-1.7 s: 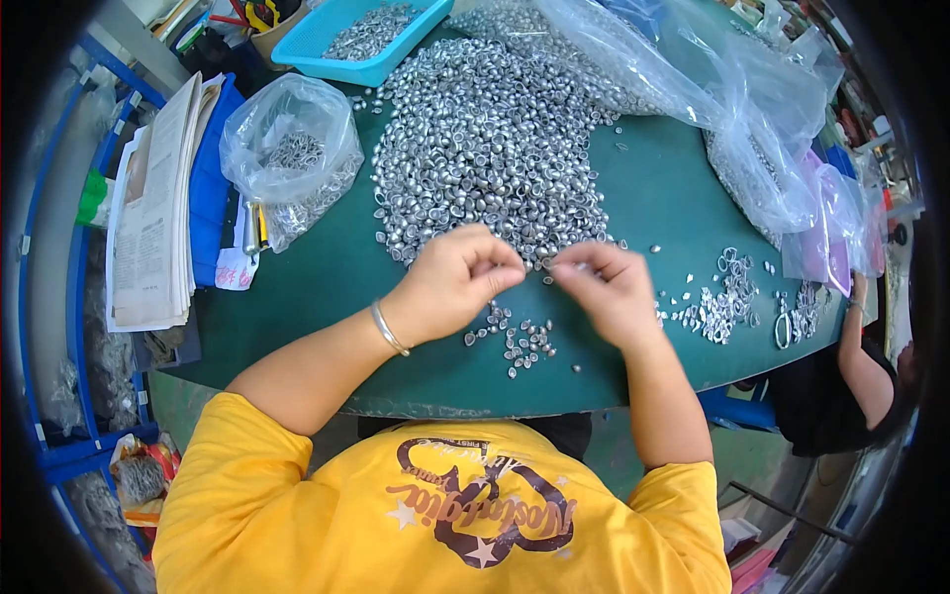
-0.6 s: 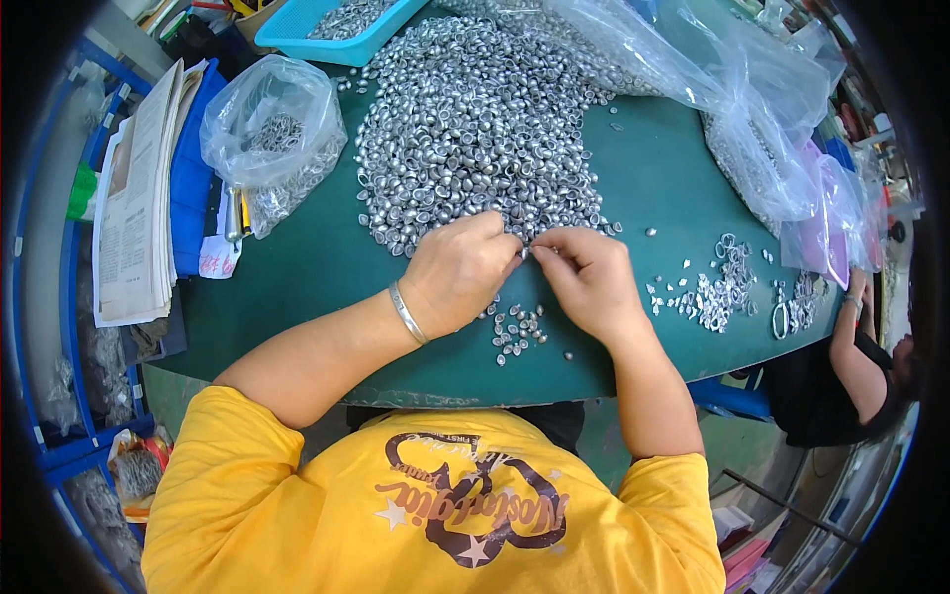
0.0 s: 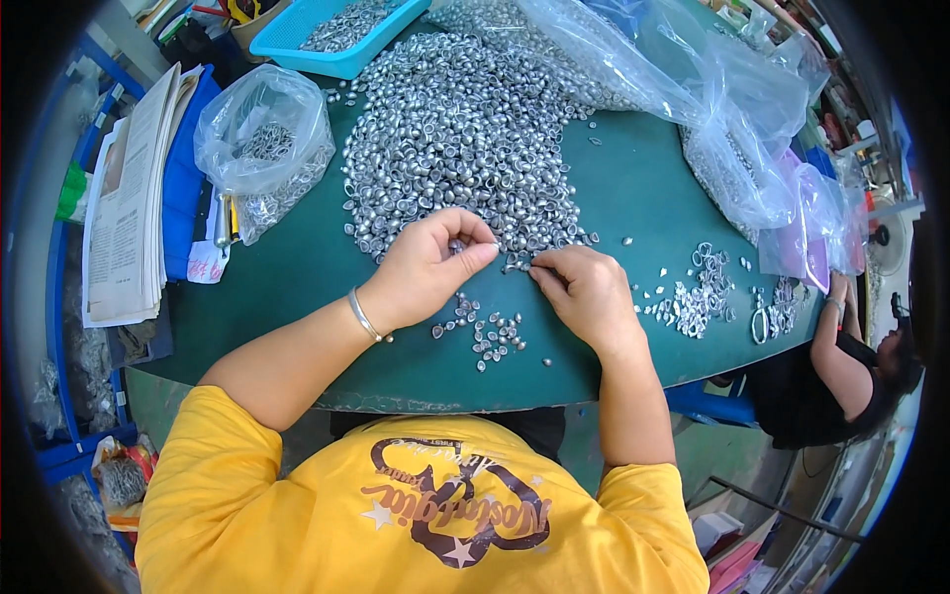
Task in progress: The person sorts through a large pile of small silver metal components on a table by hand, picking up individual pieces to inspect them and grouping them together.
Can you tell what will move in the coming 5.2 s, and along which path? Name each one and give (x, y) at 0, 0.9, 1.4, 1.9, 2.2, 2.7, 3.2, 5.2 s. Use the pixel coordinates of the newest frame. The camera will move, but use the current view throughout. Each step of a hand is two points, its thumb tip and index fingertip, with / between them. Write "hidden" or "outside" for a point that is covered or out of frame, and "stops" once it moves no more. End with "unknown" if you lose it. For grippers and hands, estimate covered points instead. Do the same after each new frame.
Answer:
handful of small silver metal pieces: hidden hidden hidden (465, 246) (442, 244) hidden hidden hidden
left hand: (492, 251)/(491, 244) (460, 231)/(475, 223) (518, 254)/(517, 253) (482, 220)/(495, 221) (455, 212)/(467, 211) (472, 223)/(478, 223) (482, 231)/(486, 228) unknown
right hand: (539, 271)/(542, 263) (524, 271)/(527, 261) (543, 259)/(543, 252) (540, 262)/(542, 252) (616, 247)/(610, 243) (627, 270)/(625, 268) (590, 263)/(588, 257) (621, 246)/(616, 246)

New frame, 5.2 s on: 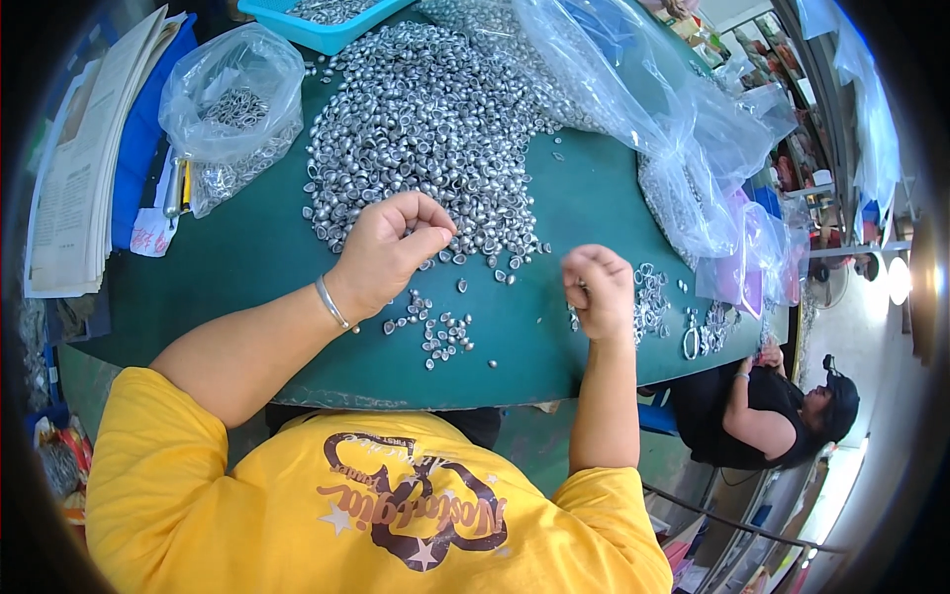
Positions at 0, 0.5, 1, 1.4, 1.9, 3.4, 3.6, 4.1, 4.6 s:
right hand: (571, 259)/(566, 258) (645, 251)/(629, 271) (410, 309)/(411, 290) (493, 367)/(498, 356) (478, 327)/(477, 314) (485, 346)/(481, 337) (497, 335)/(494, 331) (510, 301)/(503, 307) (459, 331)/(458, 325)

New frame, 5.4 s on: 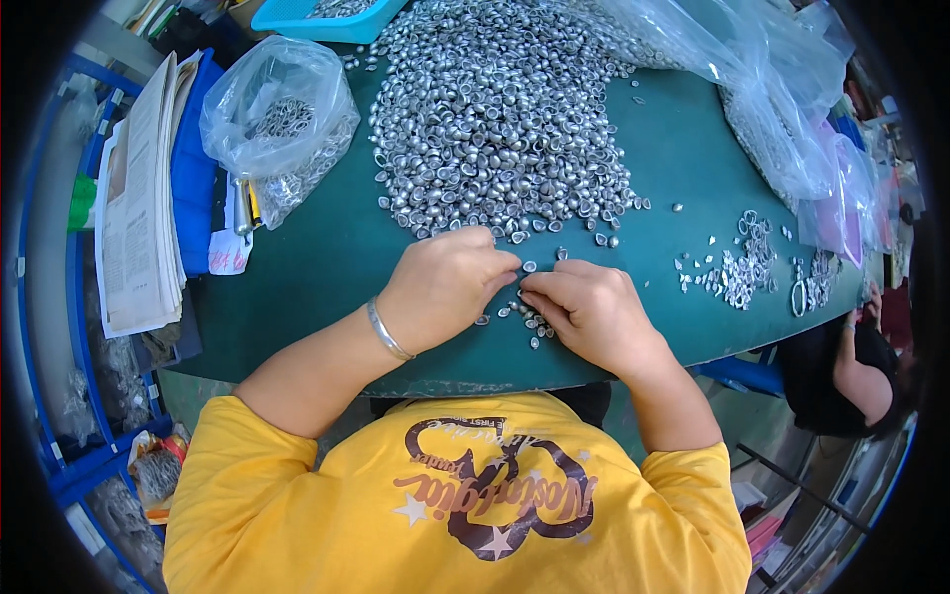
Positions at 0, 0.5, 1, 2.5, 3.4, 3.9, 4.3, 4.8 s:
handful of small silver metal pieces: hidden (459, 245) hidden hidden hidden (460, 280) (473, 246) (726, 163)
left hand: (505, 275)/(509, 265) (503, 261)/(502, 261) (513, 303)/(519, 294) (510, 324)/(515, 308) (532, 338)/(536, 329) (488, 242)/(497, 264) (479, 192)/(516, 210) (610, 224)/(649, 184)
right hand: (535, 299)/(536, 287) (550, 314)/(548, 306) (605, 281)/(599, 280) (580, 320)/(577, 310) (578, 325)/(572, 316) (553, 347)/(560, 339) (603, 247)/(590, 271) (595, 197)/(565, 187)

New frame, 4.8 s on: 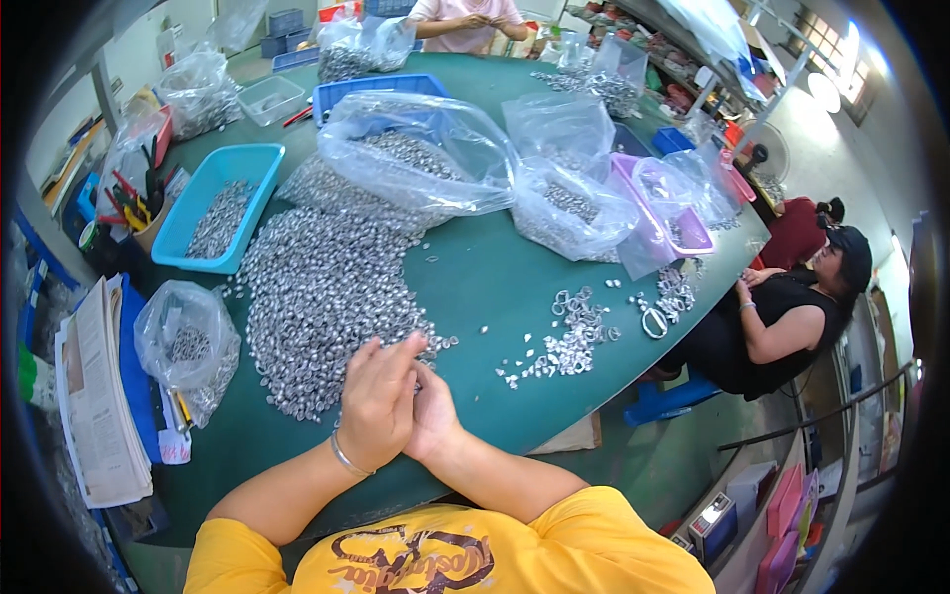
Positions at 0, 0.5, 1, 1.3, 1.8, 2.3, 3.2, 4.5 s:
handful of small silver metal pieces: (502, 278) (604, 194) hidden hidden hidden hidden hidden hidden
left hand: (404, 374)/(415, 338) (293, 378)/(293, 368) (308, 369)/(305, 356) (354, 420)/(347, 397) (359, 446)/(355, 430) (356, 433)/(355, 428) (351, 435)/(359, 421) (304, 384)/(319, 368)
right hand: (411, 352)/(385, 354) (622, 174)/(607, 172) (580, 191)/(571, 183) (375, 418)/(346, 381) (425, 471)/(395, 439) (400, 419)/(394, 411) (423, 407)/(417, 399) (267, 372)/(259, 362)

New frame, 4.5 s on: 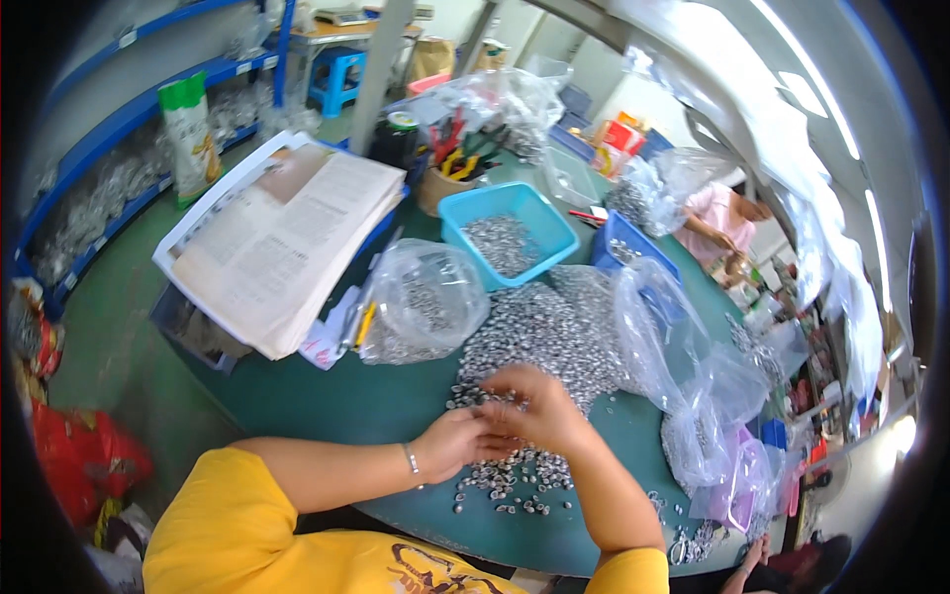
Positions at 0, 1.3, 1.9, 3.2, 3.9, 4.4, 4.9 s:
stack of newspapers and papers with a white plastic lid: (282, 238) (307, 212) (287, 247) (372, 108) (378, 109) (365, 117) (359, 122)
left hand: (496, 422)/(513, 421) (242, 354)/(247, 338) (228, 286)/(233, 273) (292, 231)/(280, 197) (283, 229)/(275, 179) (269, 200)/(254, 178) (239, 178)/(236, 183)
right hand: (499, 397)/(495, 384) (351, 214)/(358, 213) (336, 299)/(301, 264) (418, 156)/(424, 159) (422, 147)/(424, 153) (409, 148)/(412, 153) (400, 153)/(403, 162)

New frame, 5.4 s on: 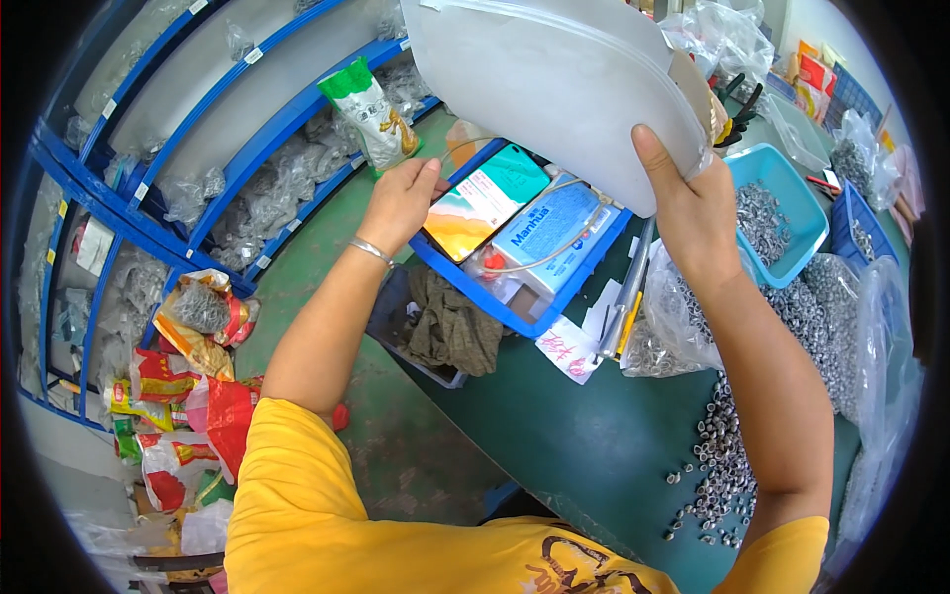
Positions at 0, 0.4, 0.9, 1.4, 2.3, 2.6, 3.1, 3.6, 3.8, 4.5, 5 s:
stack of newspapers and papers with a white plastic lid: (552, 86) (550, 90) (550, 92) (547, 94) (547, 95) (538, 98) (522, 119) (529, 210) (527, 210) (563, 216) (563, 216)
right hand: (640, 128)/(638, 127) (640, 133)/(639, 126) (639, 134)/(638, 134) (637, 134)/(636, 135) (640, 134)/(635, 139) (633, 139)/(629, 139) (615, 203)/(613, 166) (682, 370)/(687, 340) (750, 442)/(757, 426) (722, 574)/(732, 568) (726, 540)/(737, 539)

